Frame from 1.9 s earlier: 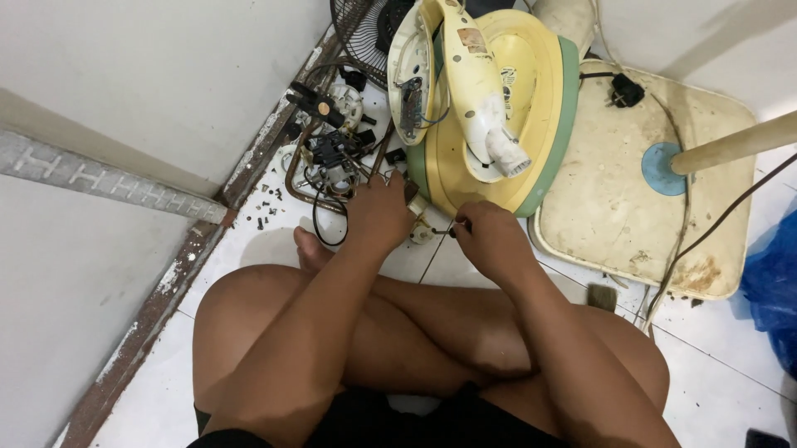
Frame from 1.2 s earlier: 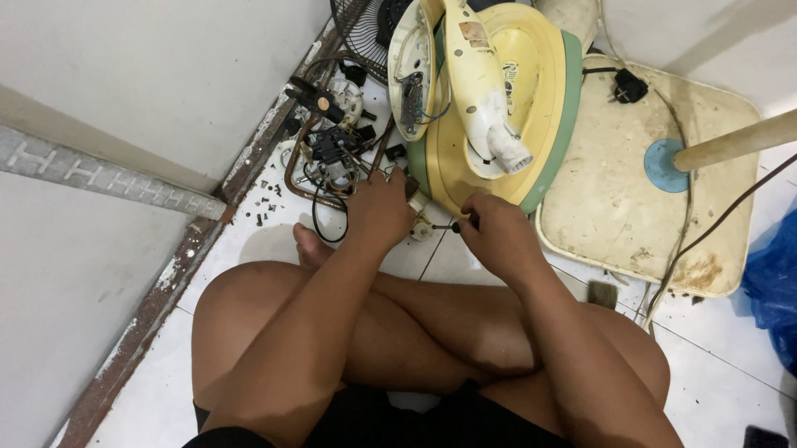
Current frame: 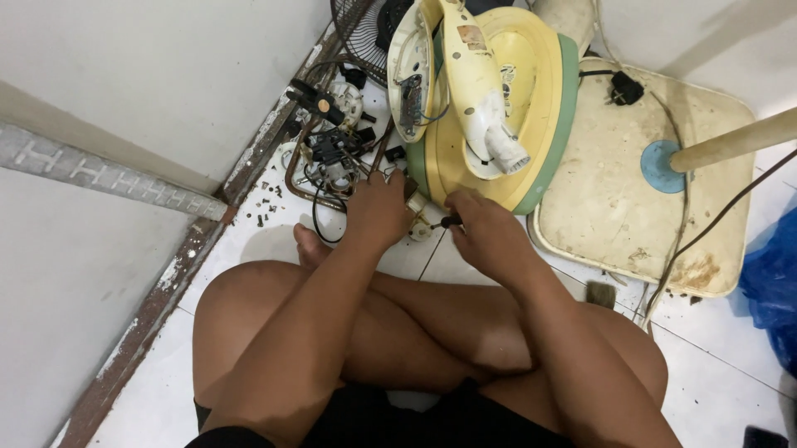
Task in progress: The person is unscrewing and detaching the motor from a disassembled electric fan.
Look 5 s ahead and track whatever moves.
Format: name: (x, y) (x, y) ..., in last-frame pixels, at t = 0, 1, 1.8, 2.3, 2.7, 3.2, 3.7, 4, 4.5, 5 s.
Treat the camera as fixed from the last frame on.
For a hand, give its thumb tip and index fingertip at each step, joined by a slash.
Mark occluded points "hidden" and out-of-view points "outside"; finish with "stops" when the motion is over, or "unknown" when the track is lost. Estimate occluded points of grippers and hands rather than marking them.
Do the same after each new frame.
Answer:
black-handled screwdriver: (451, 221) (458, 215) (484, 196) (490, 189) (447, 215) (438, 221) (433, 222) (432, 222) (427, 223) (424, 226)
left hand: (408, 208)/(393, 172) (408, 210)/(392, 174) (419, 206)/(425, 178) (427, 202)/(432, 192) (400, 206)/(403, 210) (399, 203)/(400, 215) stops
right hand: (452, 229)/(450, 204) (461, 217)/(468, 198) (510, 189)/(510, 184) (520, 180)/(520, 174) (455, 216)/(459, 203) (446, 219)/(450, 207) (441, 223)/(447, 210) (438, 224)/(446, 211) (430, 225)/(436, 210) (431, 233)/(431, 228)

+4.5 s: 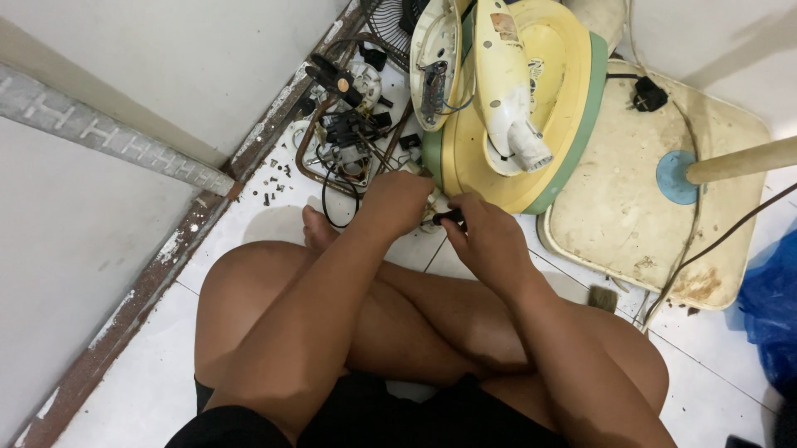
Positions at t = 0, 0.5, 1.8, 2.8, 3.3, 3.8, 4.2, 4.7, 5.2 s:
black-handled screwdriver: (445, 218) (442, 221) (451, 217) (463, 235) (474, 238) (514, 223) (512, 223) (511, 222) (478, 238)
left hand: (415, 188)/(411, 208) (419, 192)/(412, 209) (415, 194)/(420, 202) (418, 204)/(417, 196) (429, 212)/(433, 210) (427, 206)/(429, 214) (427, 205)/(426, 214) (446, 180)/(445, 186) (432, 162)/(440, 164)
right hand: (448, 220)/(455, 205) (448, 229)/(449, 224) (454, 219)/(458, 192) (482, 249)/(476, 235) (487, 252)/(478, 230) (523, 239)/(517, 221) (523, 240)/(515, 223) (526, 239)/(516, 223) (493, 236)/(486, 228)

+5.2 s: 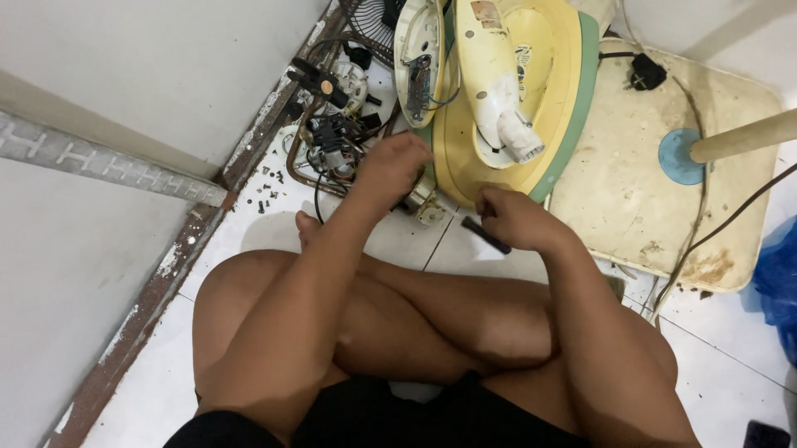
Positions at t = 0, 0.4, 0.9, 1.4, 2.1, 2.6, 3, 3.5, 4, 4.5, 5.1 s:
white plastic gearbox cover: (431, 214) hidden hidden hidden (434, 215) (439, 217) (443, 215) (443, 199) (420, 159) (423, 160) (426, 166)
left hand: (419, 155)/(428, 156) (429, 201)/(428, 203) (429, 209)/(424, 224) (427, 204)/(421, 220) (419, 200)/(420, 193) (417, 214)/(414, 224) (428, 219)/(425, 214) (432, 210)/(434, 191) (419, 173)/(413, 153) (423, 174)/(414, 149) (422, 177)/(415, 158)
right hand: (489, 225)/(481, 217) (462, 237)/(471, 232) (465, 231)/(471, 219) (452, 219)/(450, 209) (452, 218)/(453, 209) (454, 220)/(450, 212) (456, 222)/(453, 206) (460, 206)/(455, 193) (441, 222)/(439, 214) (459, 208)/(459, 199) (451, 215)/(450, 206)

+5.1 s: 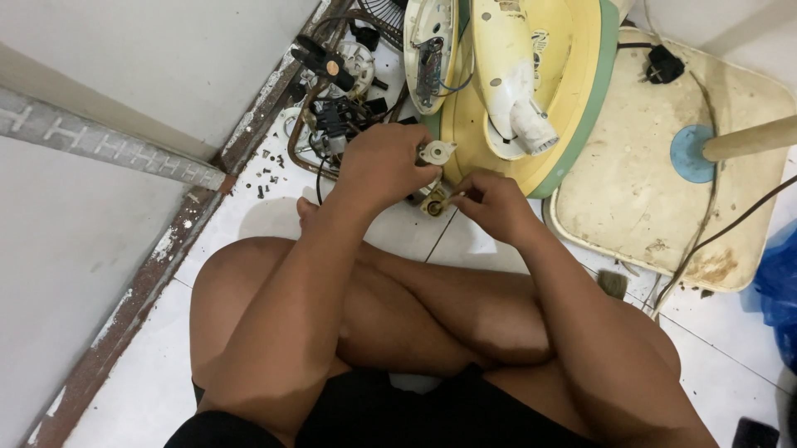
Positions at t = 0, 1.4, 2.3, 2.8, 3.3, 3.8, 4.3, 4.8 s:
white plastic gearbox cover: (437, 152) (437, 153) (440, 151) (443, 138) (477, 127) (484, 141) (470, 129) (474, 140)
plastic gear shaft: (443, 203) (447, 200) (454, 203) (528, 157) (511, 150) (491, 175) (476, 204) (441, 209)
left hand: (432, 163)/(426, 143) (433, 164)/(427, 144) (435, 162)/(430, 141) (444, 152)/(433, 125) (478, 152)/(471, 122) (483, 167)/(477, 137) (467, 150)/(459, 123) (471, 158)/(467, 133)
right hand: (458, 204)/(457, 194) (463, 195)/(458, 190) (466, 191)/(461, 186) (555, 160)/(551, 145) (539, 164)/(540, 153) (498, 192)/(496, 164) (467, 217)/(474, 196) (440, 214)/(454, 212)

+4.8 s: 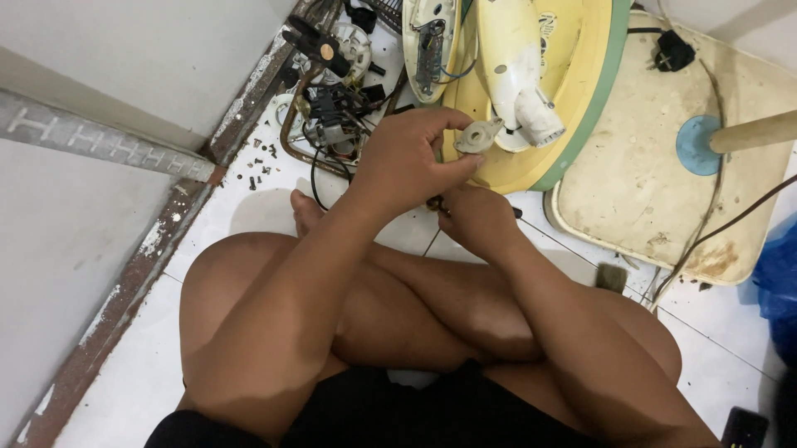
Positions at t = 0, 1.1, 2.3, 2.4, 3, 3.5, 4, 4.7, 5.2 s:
white plastic gearbox cover: (477, 137) (476, 138) (477, 140) (476, 141) (478, 143) (476, 144) (466, 159) (441, 241) (447, 242)
left hand: (473, 157)/(469, 129) (473, 160)/(465, 131) (472, 162)/(464, 132) (472, 163)/(466, 134) (474, 166)/(466, 134) (472, 166)/(466, 137) (457, 179)/(458, 147) (430, 238)/(426, 237) (440, 231)/(436, 233)
right hand: (438, 211)/(453, 208) (445, 213)/(450, 203) (443, 204)/(445, 203) (441, 206)/(442, 205) (436, 212)/(440, 204) (431, 211)/(439, 200) (438, 221)/(447, 203) (489, 211)/(491, 194) (491, 218)/(491, 196)

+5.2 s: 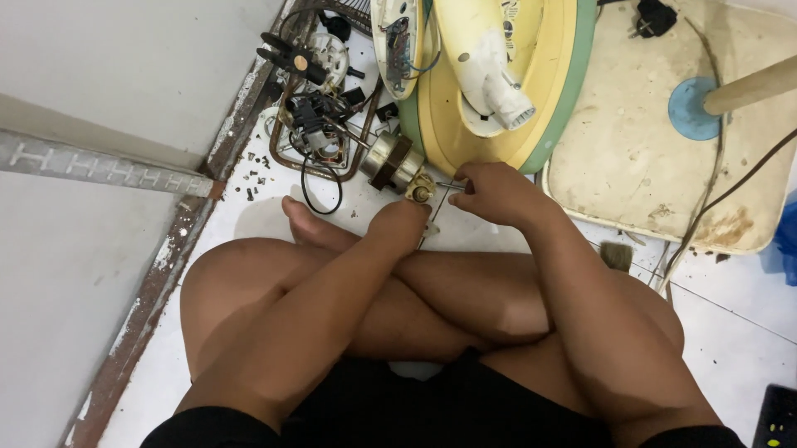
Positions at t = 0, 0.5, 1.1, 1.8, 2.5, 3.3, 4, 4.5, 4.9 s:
metal fan motor with gearbox: (395, 164) (395, 164) (396, 156) (392, 131) (389, 121) (380, 122) (380, 117) (374, 113) (373, 109)
plastic gear shaft: (421, 194) (421, 194) (421, 194) (436, 177) (447, 177) (444, 169) (453, 166) (465, 160) (464, 158)
left hand: (419, 220)/(416, 222) (396, 219)/(391, 226) (402, 138)/(352, 166) (383, 113)/(353, 123) (375, 116)/(338, 108) (365, 109)/(332, 115) (364, 107)/(330, 115) stops
right hand: (460, 200)/(461, 180) (456, 202)/(458, 181) (434, 207)/(435, 179) (444, 173)/(446, 143) (453, 159)/(455, 123) (420, 160)/(429, 137) (425, 154)/(434, 136) (434, 154)/(444, 136) (435, 151)/(442, 136)

